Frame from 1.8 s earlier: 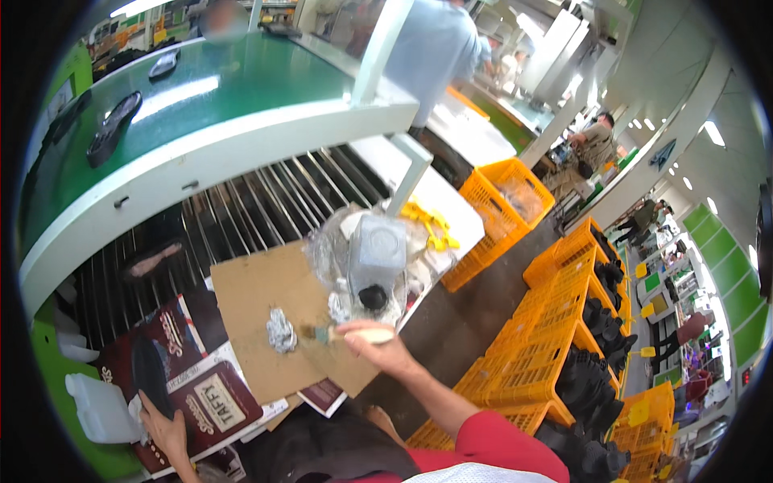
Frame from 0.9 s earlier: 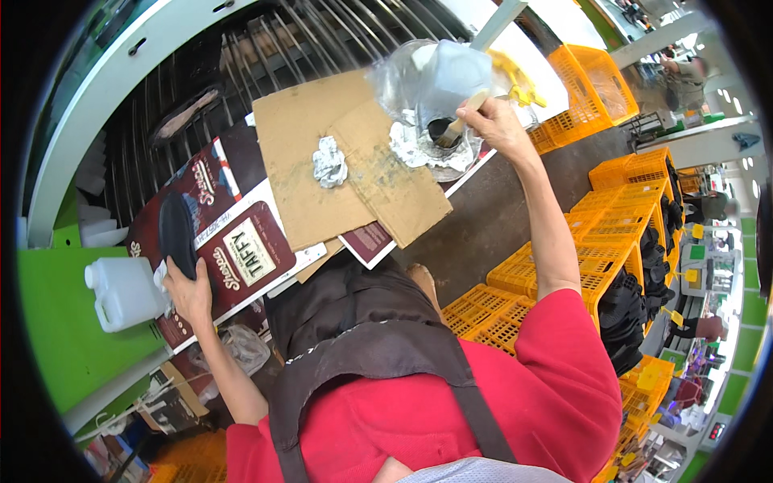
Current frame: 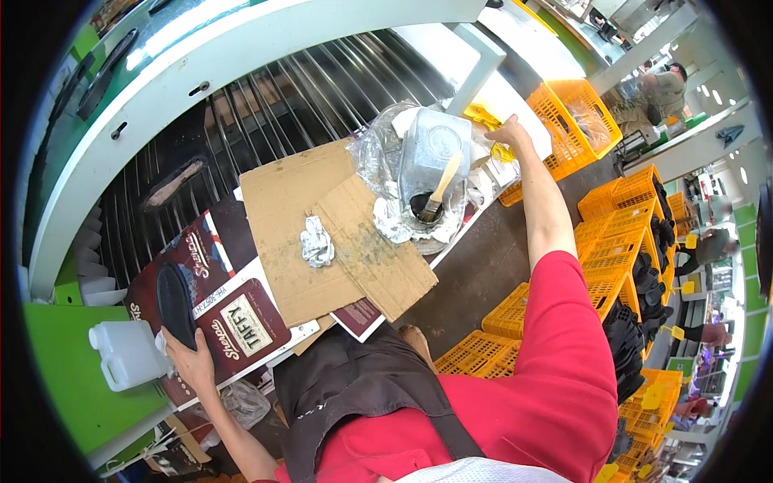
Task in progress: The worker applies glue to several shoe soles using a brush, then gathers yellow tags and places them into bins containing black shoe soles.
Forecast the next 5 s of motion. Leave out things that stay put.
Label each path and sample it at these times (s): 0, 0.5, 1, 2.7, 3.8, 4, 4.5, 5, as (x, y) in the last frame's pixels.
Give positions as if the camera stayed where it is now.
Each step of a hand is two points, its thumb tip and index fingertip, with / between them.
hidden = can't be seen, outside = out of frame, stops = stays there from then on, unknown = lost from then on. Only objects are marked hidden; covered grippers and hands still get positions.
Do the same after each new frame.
black shoe sole: (176, 305) (173, 297) (169, 324) hidden hidden hidden hidden hidden
yellow clip tag marked 8: hidden hidden hidden (149, 362) outside outside outside outside
yellow clip tag marked 6: hidden hidden hidden (141, 280) outside hidden hidden hidden
left hand: (195, 332)/(160, 327) (191, 325)/(157, 321) (211, 326)/(185, 321) (185, 366)/(185, 331) outside outside outside outside
right hand: (487, 133)/(515, 120) (490, 131)/(500, 137) (393, 126)/(385, 123) (198, 356)/(185, 323) outside outside outside outside

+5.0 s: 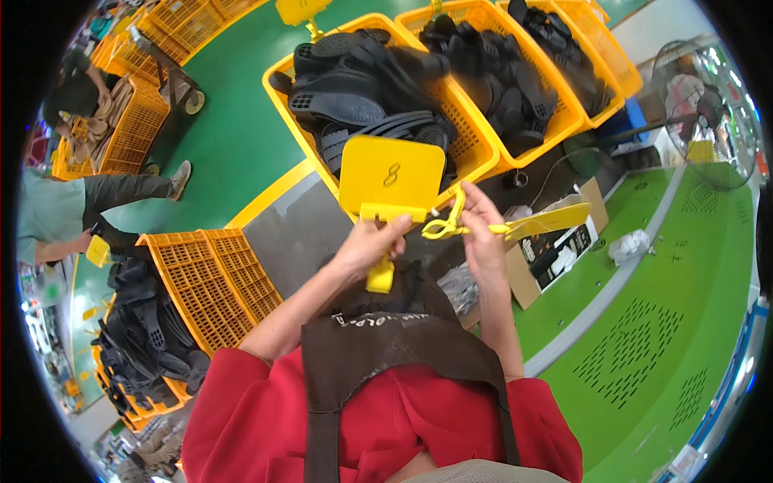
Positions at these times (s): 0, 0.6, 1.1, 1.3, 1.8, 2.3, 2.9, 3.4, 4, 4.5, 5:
yellow clip tag marked 8: (390, 181) (387, 88) (387, 92) (387, 92) (387, 92) (387, 92) (387, 92) (387, 92) (387, 92) (381, 85) (392, 85)
yellow clip tag marked 6: (543, 222) (509, 181) (426, 78) (382, 31) (382, 3) outside (304, 3) (315, 4) (304, 6) stops
yellow clip tag marked 11: (302, 8) (302, 8) (302, 8) (309, 11) (307, 8) (248, 21) (206, 71) (200, 78) (202, 77) (228, 110) (234, 150)
left hand: (408, 218)/(408, 222) (373, 103)/(368, 114) (318, 56)/(303, 57) (322, 38)/(308, 44) (330, 27)/(329, 31) (281, 29)/(284, 39) (243, 91)/(246, 99) (240, 99)/(243, 104) (242, 108)/(242, 115) (274, 161)/(269, 165) (298, 185)/(318, 189)
right hand: (464, 211)/(461, 184) (448, 213)/(446, 199) (411, 154)/(416, 143) (389, 122)/(395, 113) (396, 81)/(400, 86) (343, 9)/(346, 18) (327, 36)/(324, 36) (336, 41)/(330, 34) (353, 36)/(359, 28) (372, 103)/(370, 100) (372, 108)/(370, 98)

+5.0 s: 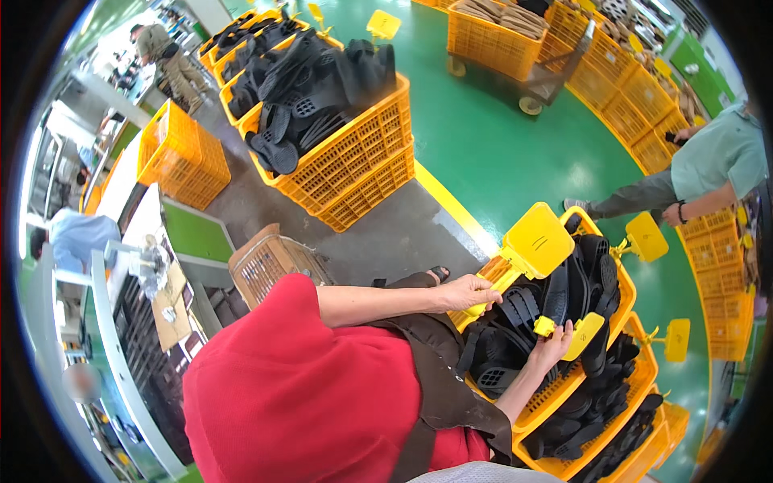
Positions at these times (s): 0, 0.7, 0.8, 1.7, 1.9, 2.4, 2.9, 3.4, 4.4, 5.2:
yellow clip tag marked 8: (581, 336) (528, 268) (525, 265) (488, 267) (483, 282) (378, 220) (299, 222) (259, 257) (217, 250) (196, 188)
yellow clip tag marked 11: (537, 242) (535, 232) (532, 230) (541, 279) (533, 294) (388, 204) (283, 194) (245, 226) (209, 213) (199, 150)
left hand: (500, 293)/(495, 308) (497, 303)/(508, 318) (496, 313)/(505, 323) (471, 307)/(479, 327) (479, 328)/(476, 335) (393, 264)/(409, 260) (313, 235)/(323, 241) (280, 250)/(280, 253) (238, 238)/(238, 242) (215, 181)/(216, 186)
right hand: (562, 326)/(568, 320) (488, 326)/(502, 319) (483, 324)/(499, 318) (457, 338)/(470, 331) (458, 341)/(467, 334) (380, 284)/(385, 273) (313, 266)/(313, 254) (331, 251)/(326, 244) (329, 176)/(326, 173) (332, 111)/(332, 110)

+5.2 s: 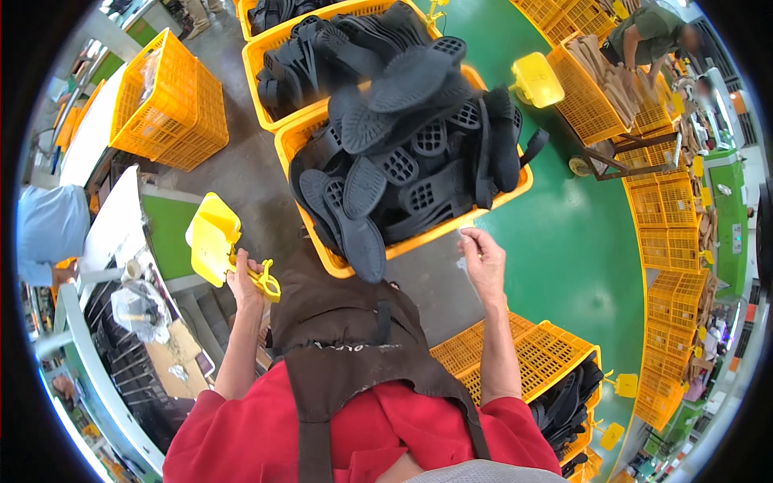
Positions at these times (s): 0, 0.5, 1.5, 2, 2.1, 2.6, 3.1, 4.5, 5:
yellow clip tag marked 8: (209, 252) (173, 176) (153, 59) (165, 14) (164, 10) outside outside outside outside
yellow clip tag marked 11: (220, 220) (192, 160) (168, 52) (175, 10) (174, 7) outside outside outside (241, 5)
yellow clip tag marked 5: hidden hidden hidden outside outside outside outside outside (157, 1)
left hand: (243, 250)/(243, 256) (195, 184)/(196, 191) (166, 66)/(165, 66) (174, 18)/(173, 19) (175, 14)/(174, 15) outside outside outside (206, 24)/(218, 19)
right hand: (468, 237)/(466, 231) (284, 113)/(280, 105) (189, 16)/(189, 15) outside outside outside outside outside (192, 21)/(223, 27)

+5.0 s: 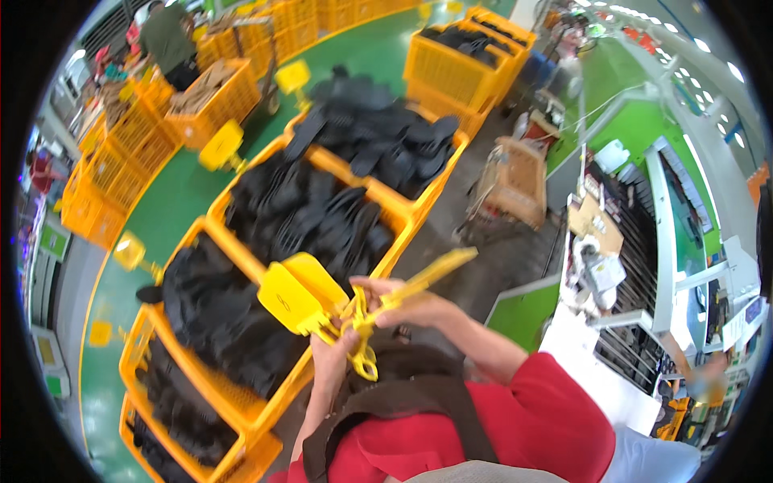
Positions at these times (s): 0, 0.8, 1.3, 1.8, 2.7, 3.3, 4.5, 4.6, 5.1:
yellow clip tag marked 8: (287, 301) (478, 146) (441, 96) (411, 95) (496, 97) (495, 81) (445, 64) (417, 62) (437, 61)
yellow clip tag marked 11: (316, 281) (506, 149) (465, 82) (412, 92) (492, 102) (492, 86) (440, 69) (411, 66) (419, 63)
yellow clip tag marked 5: (425, 278) (552, 111) (490, 44) (417, 36) (446, 99) (450, 96) (361, 74) (355, 56) (379, 27)
yellow clip tag marked 9: (292, 77) (292, 77) (292, 77) (292, 77) (292, 77) (292, 77) (289, 51) (291, 40) (372, 104)
left hand: (356, 332)/(340, 322) (510, 175)/(506, 166) (480, 104)/(470, 100) (444, 87)/(432, 94) (487, 103)/(478, 120) (485, 88)/(483, 104) (436, 70)/(435, 86) (413, 66)/(414, 76) (417, 64)/(417, 69)
right hand: (375, 322)/(357, 283) (520, 151)/(509, 151) (491, 86)/(465, 92) (428, 70)/(418, 72) (313, 106)/(303, 111) (313, 100)/(315, 111) (286, 82)/(277, 88) (300, 68)/(292, 77) (391, 91)/(377, 94)

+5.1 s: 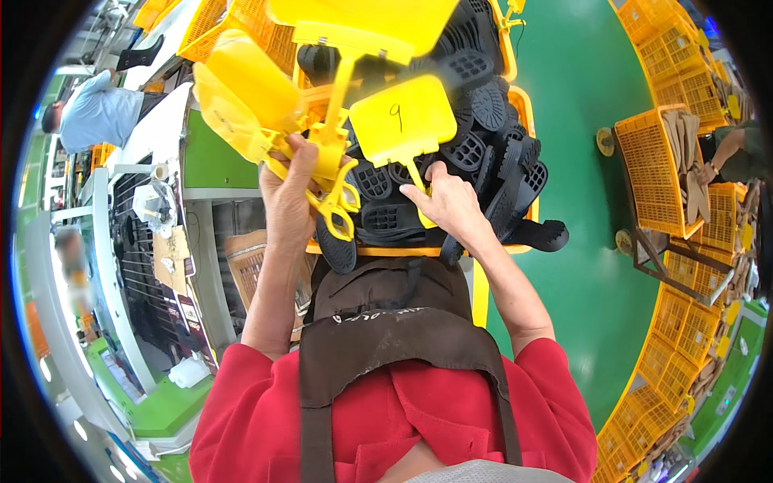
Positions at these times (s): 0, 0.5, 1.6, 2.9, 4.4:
yellow clip tag marked 8: (230, 117) (313, 111) (229, 149) (239, 161) (233, 164)
yellow clip tag marked 11: (257, 85) (368, 99) (243, 134) (250, 150) (254, 152)
yellow clip tag marked 5: (362, 21) (517, 66) (586, 104) (585, 117) (561, 121)
yellow clip tag marked 9: (402, 121) hidden (365, 161) (365, 161) (359, 158)
left hand: (307, 144)/(305, 142) (398, 177)/(390, 166) (284, 175)/(295, 173) (283, 183)/(296, 181) (263, 195)/(267, 190)
right hand: (409, 188)/(437, 179) (415, 165)/(420, 141) (537, 113)/(550, 125) (565, 132)/(568, 134) (406, 202)/(414, 202)

